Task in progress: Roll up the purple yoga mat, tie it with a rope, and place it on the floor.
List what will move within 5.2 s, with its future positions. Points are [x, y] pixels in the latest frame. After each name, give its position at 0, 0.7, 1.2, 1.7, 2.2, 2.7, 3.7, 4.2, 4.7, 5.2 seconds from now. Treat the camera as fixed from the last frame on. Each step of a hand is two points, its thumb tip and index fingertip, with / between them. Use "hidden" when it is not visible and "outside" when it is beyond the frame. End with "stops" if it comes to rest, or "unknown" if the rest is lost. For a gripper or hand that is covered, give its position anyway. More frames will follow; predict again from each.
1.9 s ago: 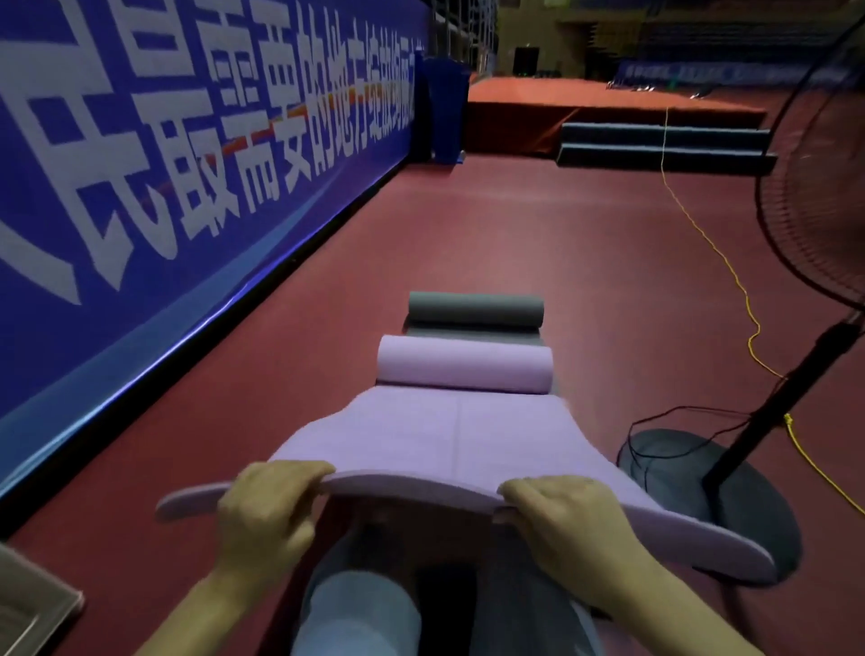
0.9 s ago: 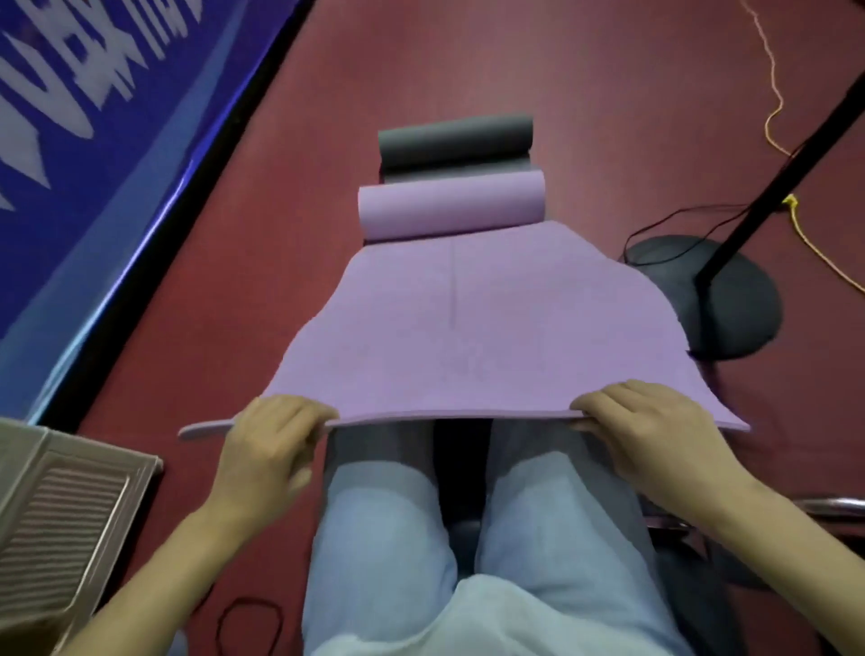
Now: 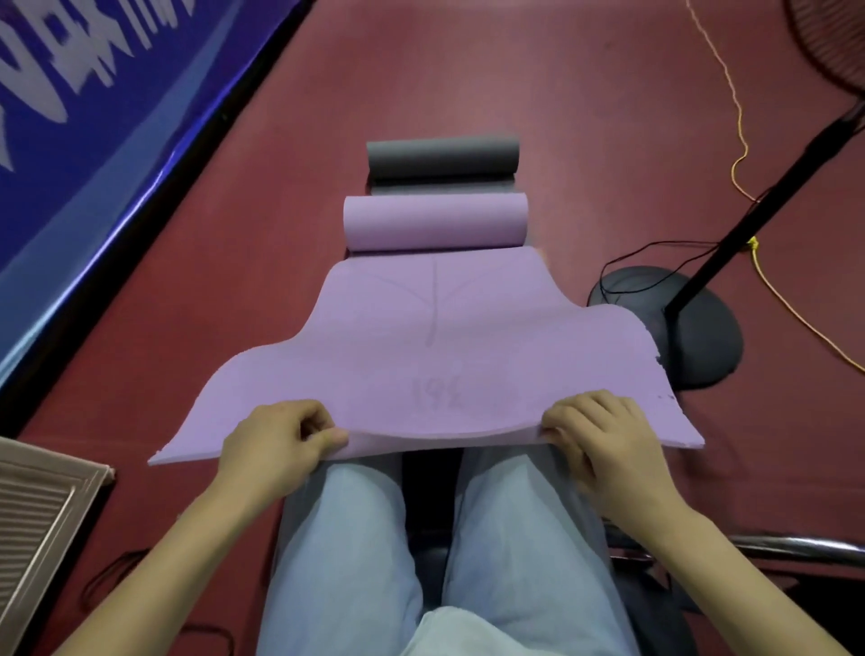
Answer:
left hand: [342, 431]/[326, 436] [344, 442]/[332, 448] [342, 441]/[335, 433] [327, 417]/[327, 429] [338, 429]/[317, 445] [338, 424]/[323, 444] [337, 451]/[325, 439] [323, 417]/[310, 444] [338, 421]/[325, 449] [341, 417]/[329, 427]
right hand: [563, 422]/[553, 427] [538, 449]/[549, 449] [554, 439]/[549, 436] [554, 405]/[550, 416] [538, 420]/[536, 422] [536, 447]/[542, 446] [529, 426]/[537, 433] [510, 430]/[515, 424] [517, 421]/[526, 427] [509, 454]/[534, 425]

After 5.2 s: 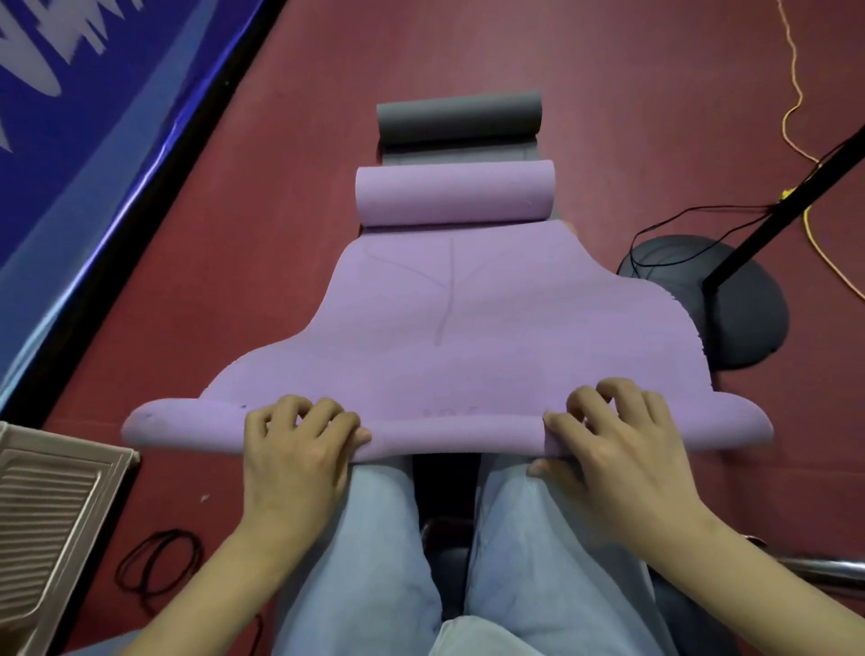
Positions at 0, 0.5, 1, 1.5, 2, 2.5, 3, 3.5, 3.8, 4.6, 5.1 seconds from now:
purple yoga mat: [450, 331] [454, 321] [456, 341] [455, 334] [456, 318] [454, 305] [454, 306] [453, 297] [459, 350] [456, 359] [459, 346]
left hand: [355, 423]/[342, 432] [354, 409]/[342, 404] [363, 429]/[348, 427] [390, 425]/[350, 428] [398, 384]/[371, 397] [395, 348]/[377, 328] [396, 441]/[369, 370] [356, 396]/[371, 370] [362, 485]/[386, 459] [377, 496]/[415, 399] [389, 481]/[397, 431]
right hand: [541, 464]/[570, 432] [551, 400]/[561, 399] [545, 452]/[574, 445] [542, 417]/[548, 391] [521, 405]/[555, 396] [509, 347]/[528, 345] [492, 385]/[536, 375] [502, 373]/[503, 332] [566, 483]/[552, 448] [525, 452]/[504, 404] [534, 468]/[509, 414]

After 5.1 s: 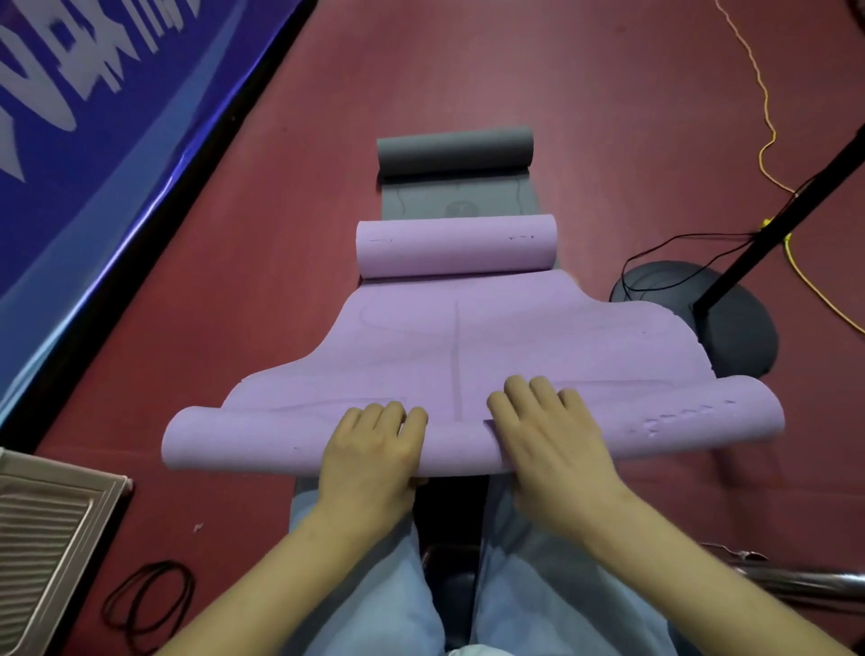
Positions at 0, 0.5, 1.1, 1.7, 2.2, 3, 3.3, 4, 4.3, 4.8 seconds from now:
purple yoga mat: [462, 365] [461, 350] [460, 346] [462, 329] [463, 322] [467, 386] [466, 392] [461, 382] [465, 377] [463, 369]
left hand: [394, 500]/[403, 449] [398, 463]/[405, 417] [381, 466]/[402, 426] [405, 431]/[413, 386] [379, 441]/[402, 393] [374, 528]/[404, 477] [379, 536]/[404, 481] [389, 494]/[399, 451] [419, 472]/[419, 432] [372, 469]/[398, 423]
right hand: [537, 484]/[512, 430] [506, 433]/[492, 394] [519, 445]/[498, 405] [508, 406]/[487, 369] [514, 407]/[497, 376] [551, 495]/[524, 460] [554, 525]/[526, 468] [514, 471]/[495, 422] [533, 481]/[515, 434] [500, 459]/[487, 406]

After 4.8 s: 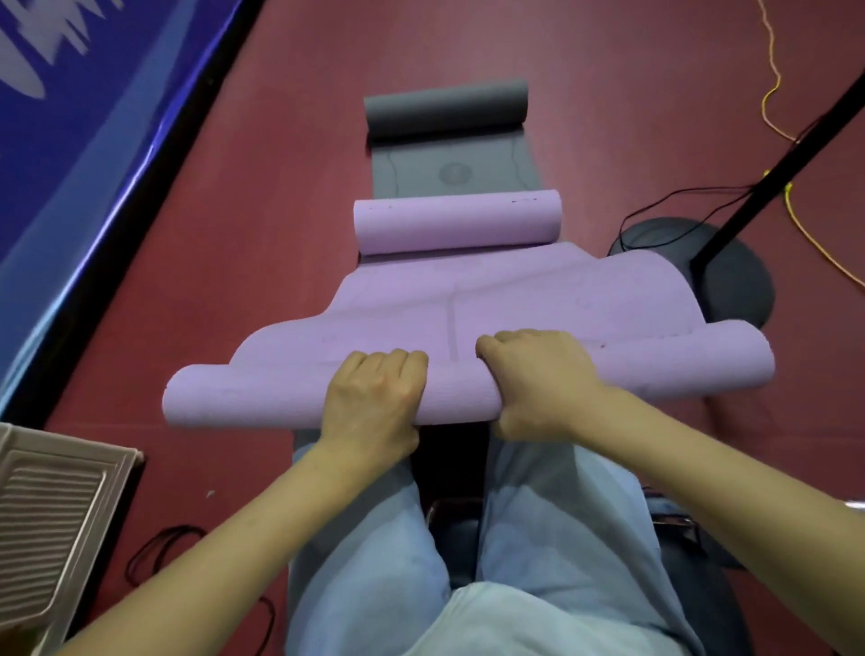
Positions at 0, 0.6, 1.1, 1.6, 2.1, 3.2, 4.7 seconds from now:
purple yoga mat: [462, 325] [460, 301] [460, 296] [465, 294] [466, 285] [473, 275] [469, 336]
left hand: [377, 425]/[400, 381] [389, 412]/[395, 336] [397, 376]/[400, 308] [397, 357]/[399, 331] [408, 354]/[395, 314] [404, 341]/[406, 312] [436, 424]/[424, 370]
right hand: [501, 410]/[488, 360] [501, 392]/[473, 347] [480, 372]/[467, 323] [502, 357]/[480, 323] [477, 346]/[468, 302] [497, 353]/[481, 311] [519, 431]/[498, 377]

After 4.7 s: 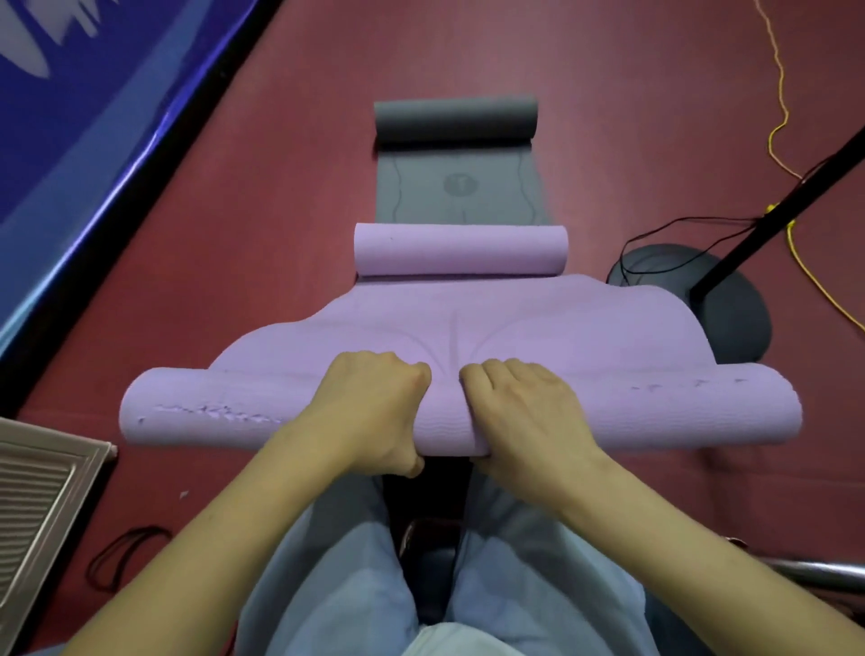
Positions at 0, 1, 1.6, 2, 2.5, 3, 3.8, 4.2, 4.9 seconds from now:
purple yoga mat: [457, 358] [452, 331] [449, 321] [453, 309] [456, 296] [454, 292] [465, 358] [458, 383] [443, 362]
left hand: [414, 450]/[407, 390] [414, 413]/[401, 358] [413, 395]/[400, 338] [415, 374]/[405, 322] [412, 372]/[400, 305] [406, 356]/[400, 302] [416, 430]/[412, 365] [409, 471]/[406, 404] [408, 444]/[403, 381]
right hand: [502, 463]/[484, 405] [468, 409]/[463, 359] [475, 402]/[459, 354] [460, 372]/[457, 318] [458, 361]/[461, 314] [454, 348]/[457, 294] [476, 426]/[474, 348] [468, 461]/[476, 385] [476, 454]/[466, 389]

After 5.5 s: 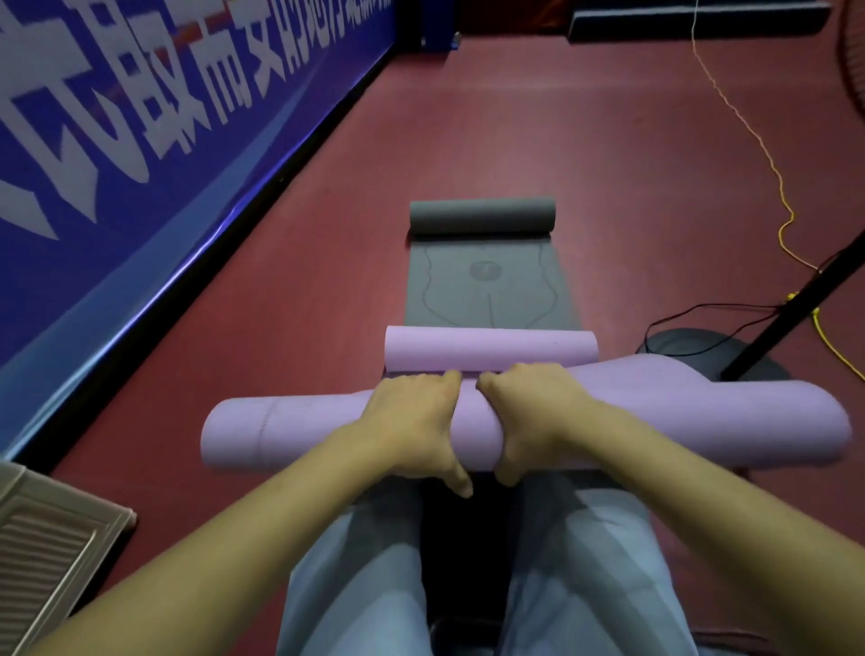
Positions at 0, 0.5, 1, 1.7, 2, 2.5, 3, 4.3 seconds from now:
purple yoga mat: [497, 406] [501, 398] [493, 386] [503, 379] [507, 376] [511, 392] [496, 447] [498, 418]
left hand: [468, 492]/[456, 400] [467, 476]/[445, 392] [463, 462]/[446, 386] [459, 437]/[443, 384] [441, 447]/[439, 356] [419, 455]/[422, 390] [387, 550]/[393, 466] [407, 501]/[412, 420]
right hand: [503, 482]/[497, 417] [496, 465]/[492, 406] [492, 449]/[491, 394] [486, 442]/[483, 374] [499, 430]/[481, 364] [520, 443]/[500, 375] [551, 561]/[520, 430] [591, 499]/[568, 403]

